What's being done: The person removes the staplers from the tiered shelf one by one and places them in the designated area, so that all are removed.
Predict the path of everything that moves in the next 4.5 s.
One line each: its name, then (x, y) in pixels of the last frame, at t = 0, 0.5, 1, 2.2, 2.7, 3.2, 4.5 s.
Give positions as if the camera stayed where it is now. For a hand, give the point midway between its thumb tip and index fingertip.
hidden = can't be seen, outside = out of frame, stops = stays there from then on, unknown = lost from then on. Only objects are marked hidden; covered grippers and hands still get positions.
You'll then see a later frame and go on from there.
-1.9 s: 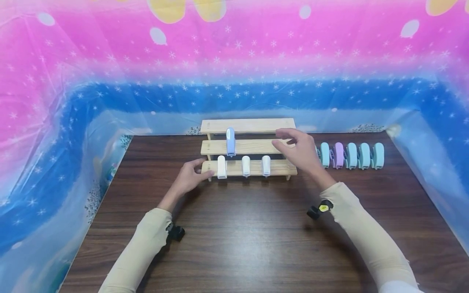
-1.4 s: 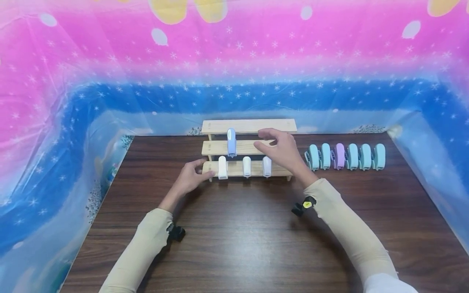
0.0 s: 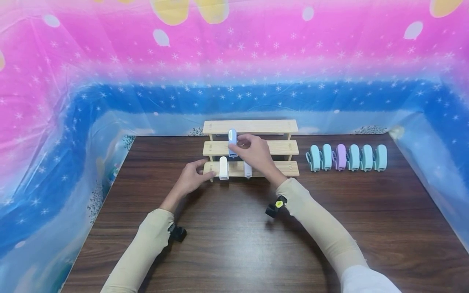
lavender-blue mini stapler: (232, 143) (232, 143) (233, 143) (242, 146) (259, 142) (278, 140) (336, 142)
right hand: (228, 143) (227, 145) (229, 145) (238, 149) (254, 146) (272, 142) (328, 143)

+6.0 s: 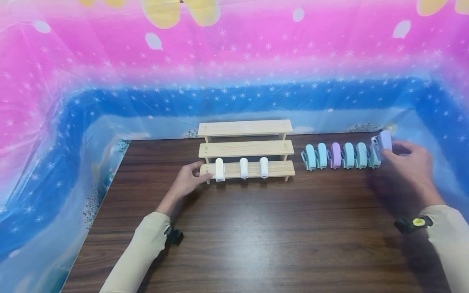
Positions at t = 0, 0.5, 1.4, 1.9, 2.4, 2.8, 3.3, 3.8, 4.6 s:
lavender-blue mini stapler: (384, 144) (393, 144) (391, 150) (389, 153) stops
right hand: (373, 147) (381, 145) (380, 152) (378, 154) (376, 155) (376, 155) (380, 145) (368, 137) (324, 140)

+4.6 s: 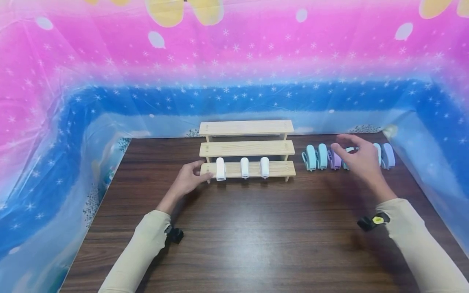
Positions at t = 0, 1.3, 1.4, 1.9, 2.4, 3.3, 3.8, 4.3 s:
white mini stapler: (265, 168) (265, 168) (265, 168) (265, 168) (265, 167) (264, 167) (268, 168) (279, 167)
right hand: (325, 141) (271, 153) (269, 155) (262, 160) (259, 162) (258, 164) (263, 164) (273, 163)

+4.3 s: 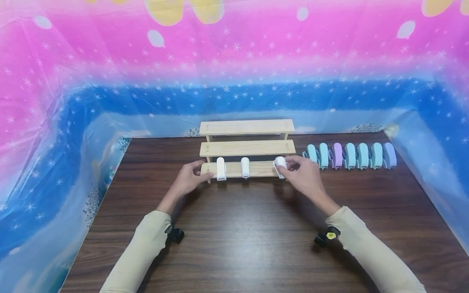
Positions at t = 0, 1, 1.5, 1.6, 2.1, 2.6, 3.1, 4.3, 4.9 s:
white mini stapler: (280, 167) (317, 171) (324, 177) (324, 178) (324, 183) stops
right hand: (274, 163) (309, 166) (317, 172) (317, 173) (317, 178) (318, 174) (311, 162) (250, 158) (242, 161)

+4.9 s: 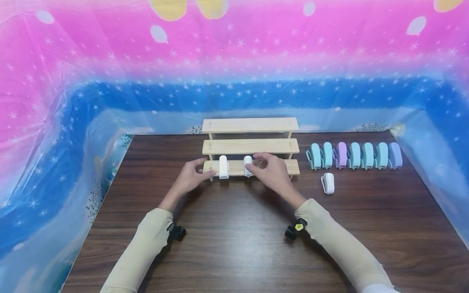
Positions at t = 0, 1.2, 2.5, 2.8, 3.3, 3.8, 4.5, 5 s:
white mini stapler: (248, 166) (248, 166) (279, 166) (289, 165) (312, 166) (337, 171) (344, 177) (343, 181)
right hand: (245, 160) (243, 163) (273, 163) (284, 162) (306, 162) (329, 167) (336, 172) (335, 176)

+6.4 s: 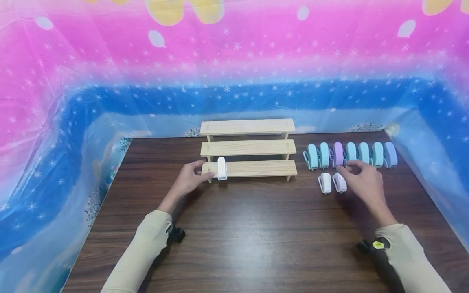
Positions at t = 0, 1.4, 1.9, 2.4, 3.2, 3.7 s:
right hand: (332, 163) (252, 158) (229, 161) (221, 163) stops

